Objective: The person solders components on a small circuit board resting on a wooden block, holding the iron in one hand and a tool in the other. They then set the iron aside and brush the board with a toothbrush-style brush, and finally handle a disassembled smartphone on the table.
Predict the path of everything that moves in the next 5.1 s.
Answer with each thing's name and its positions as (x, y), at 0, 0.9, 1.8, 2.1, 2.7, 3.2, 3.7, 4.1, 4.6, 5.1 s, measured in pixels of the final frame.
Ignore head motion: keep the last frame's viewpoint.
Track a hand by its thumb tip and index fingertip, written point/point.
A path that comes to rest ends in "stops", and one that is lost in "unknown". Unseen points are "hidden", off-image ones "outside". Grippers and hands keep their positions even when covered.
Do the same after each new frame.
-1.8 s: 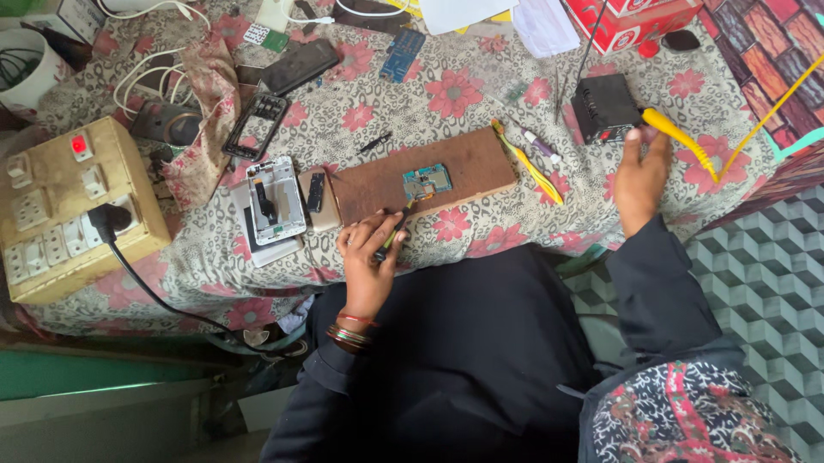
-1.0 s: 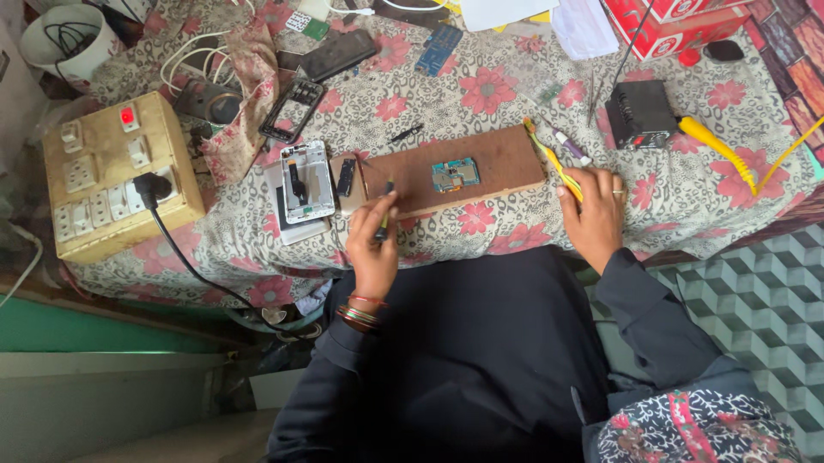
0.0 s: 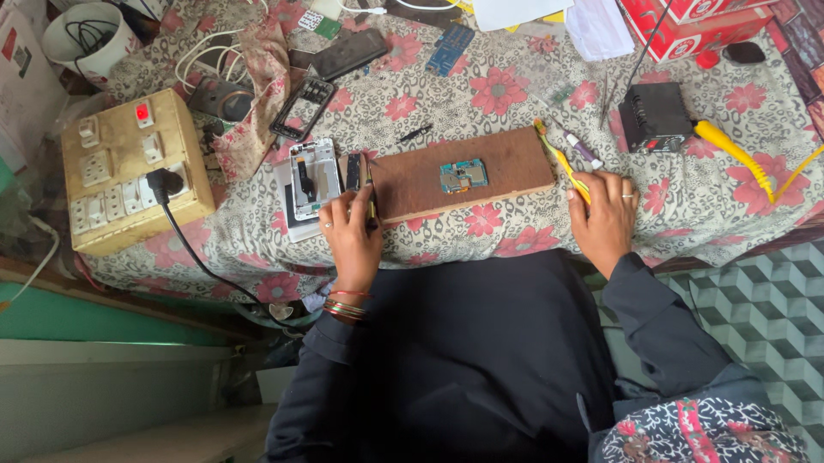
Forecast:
yellow toothbrush: (563, 161) (563, 161) (572, 148) (582, 149) (570, 153) (574, 143) (495, 196) (494, 190) (492, 195) (488, 201)
black and yellow screwdriver: (371, 203) (373, 196) (547, 164) (555, 159) (556, 168) stops
left hand: (371, 221)/(368, 187) (383, 220)/(372, 199) (530, 202)/(544, 170) (551, 183)/(558, 162) (473, 189)/(452, 144) (449, 184)/(438, 144) (447, 185)/(437, 154) stops
right hand: (571, 193)/(577, 176) (564, 189)/(572, 170) (580, 157)/(585, 144) (590, 152)/(595, 139) (570, 164)/(585, 145) (586, 170)/(586, 148) (506, 206)/(498, 189) (504, 204)/(497, 187) (506, 205)/(497, 186) (507, 214)/(497, 195)

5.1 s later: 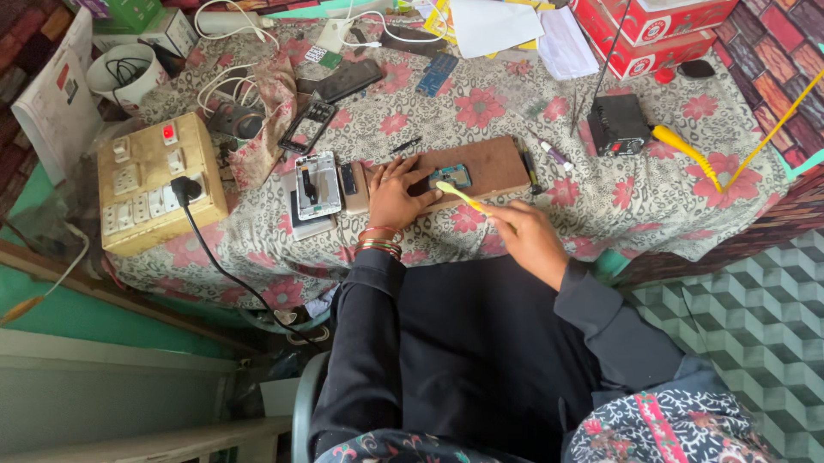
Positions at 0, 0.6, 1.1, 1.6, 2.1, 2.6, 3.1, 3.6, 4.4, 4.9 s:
yellow toothbrush: (472, 202) (482, 184) (481, 201) (468, 199) (491, 187) (497, 186) (497, 184) (496, 185) (509, 181) (498, 186)
left hand: (441, 195)/(432, 168) (443, 194)/(432, 166) (442, 194)/(431, 165) (440, 194)/(430, 165) (425, 206)/(414, 183) (460, 303)/(445, 257) (452, 289)/(450, 284) (443, 293)/(444, 286) (472, 284)/(457, 295) (440, 237)/(434, 225)
right hand: (496, 220)/(486, 202) (499, 206)/(491, 190) (503, 218)/(493, 200) (488, 215)/(478, 199) (504, 207)/(498, 190) (512, 203)/(506, 187) (512, 200)/(507, 184) (511, 200)/(506, 184) (525, 200)/(520, 184) (516, 204)/(510, 189)

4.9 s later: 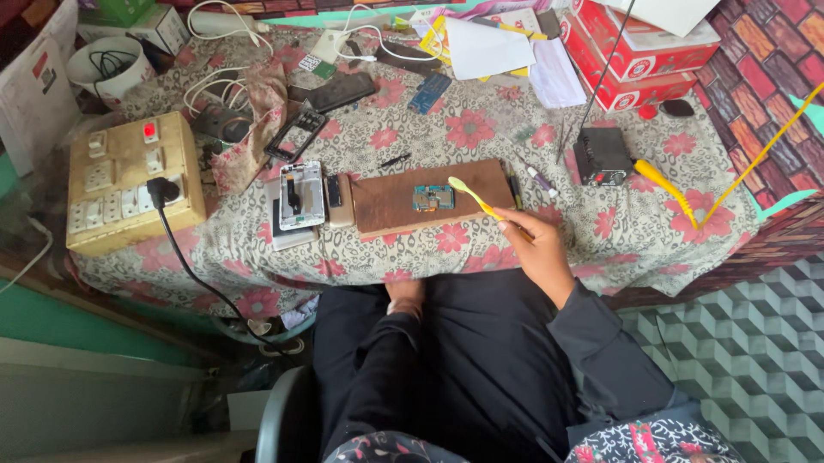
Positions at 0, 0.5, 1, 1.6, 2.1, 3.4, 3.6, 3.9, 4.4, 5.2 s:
yellow toothbrush: (484, 206) (473, 213) (476, 212) (458, 202) (443, 220) (465, 220) (480, 215) (482, 219) (456, 211) (487, 204)
left hand: (424, 252)/(418, 240) (437, 266)/(438, 256) (425, 210)/(412, 178) (425, 214)/(411, 188) (422, 214)/(410, 187) (426, 213)/(413, 187) (425, 213)/(413, 188) (426, 215)/(413, 189) (425, 214)/(412, 189) (416, 189)/(406, 181)
right hand: (501, 226)/(496, 210) (485, 229)/(480, 212) (488, 228)/(483, 211) (470, 224)/(461, 204) (462, 232)/(450, 213) (487, 236)/(478, 218) (494, 234)/(485, 216) (499, 240)/(490, 222) (476, 227)/(469, 212) (501, 222)/(498, 204)

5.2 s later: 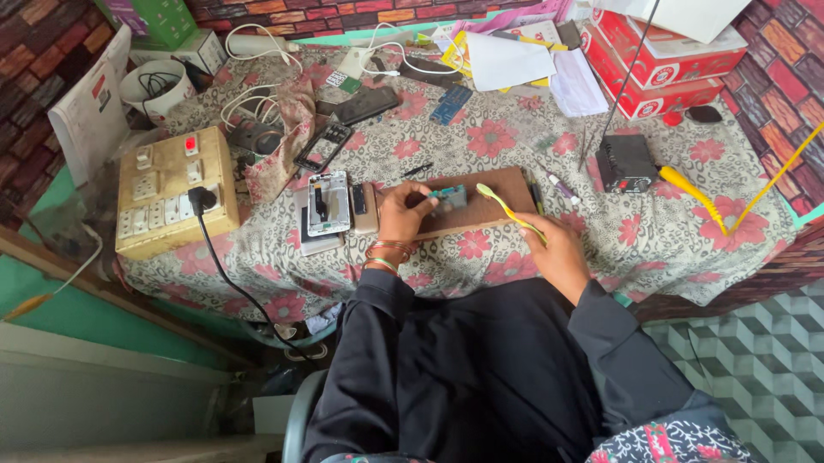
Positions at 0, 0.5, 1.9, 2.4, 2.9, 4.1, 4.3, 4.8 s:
yellow toothbrush: (509, 212) (510, 213) (478, 214) (469, 220) (464, 225) (484, 219) (556, 189) (546, 192)
left hand: (438, 198)/(428, 190) (438, 222)/(440, 206) (448, 223)/(435, 199) stops
right hand: (523, 230)/(519, 212) (523, 231)/(519, 214) (493, 234)/(484, 217) (490, 231)/(480, 216) (490, 236)/(479, 220) (508, 232)/(498, 213) (559, 210)/(557, 190) (555, 222)/(548, 203)

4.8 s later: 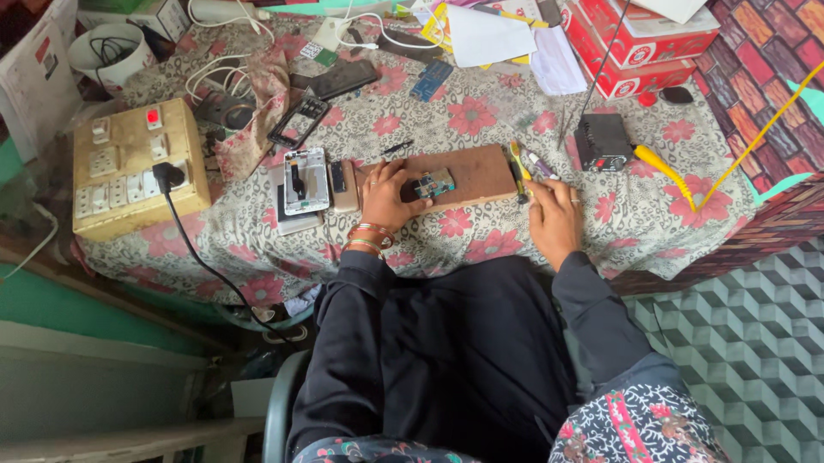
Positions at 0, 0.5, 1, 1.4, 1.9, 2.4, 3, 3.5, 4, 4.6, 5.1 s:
small black plastic phone part: (337, 176) (337, 176) (337, 176) (337, 176) (337, 176) (337, 181) (338, 183) (427, 189) (424, 188) (375, 169) (354, 178)
left hand: (430, 205)/(419, 173) (415, 190)/(413, 178) (406, 177)/(398, 176) (410, 198)/(400, 187) (356, 226)/(337, 193) (341, 204)/(342, 161) (344, 205)/(341, 167) (438, 199)/(412, 176) (430, 204)/(413, 175) (382, 180)/(361, 170) (373, 198)/(355, 173)
right hand: (533, 202)/(527, 183) (511, 210)/(519, 193) (518, 201)/(530, 197) (529, 200)/(538, 197) (527, 209)/(540, 203) (528, 210)/(537, 205) (526, 210)/(536, 204) (524, 208)/(532, 203) (518, 207)/(526, 202) stops

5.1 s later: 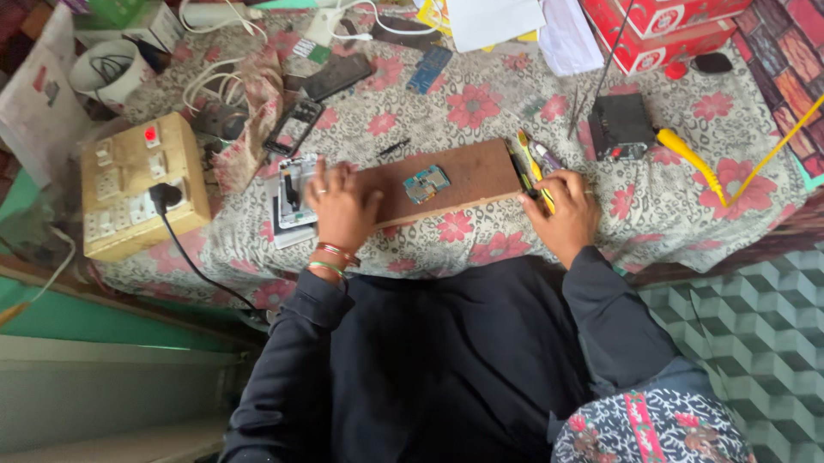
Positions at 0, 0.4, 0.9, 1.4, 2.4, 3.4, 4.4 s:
yellow toothbrush: (537, 171) (540, 172) (547, 174) (555, 175) (543, 162) (516, 176) (459, 221)
small teal circuit board with metal shields: (426, 184) (430, 185) (424, 190) (424, 197) (425, 197) (430, 207) (426, 205)
small black plastic phone part: (352, 181) (333, 190) stops
left hand: (379, 195)/(360, 171) (423, 205)/(409, 177) (415, 218)/(409, 186) (420, 245)/(416, 210) (424, 246)/(421, 211) (426, 243)/(423, 216) (427, 246)/(427, 216)
right hand: (526, 198)/(541, 190) (531, 200)/(547, 197) (535, 203)/(549, 196) (566, 212)/(563, 191) (567, 212)/(547, 194) (546, 225)/(524, 200) (499, 246)/(476, 221)

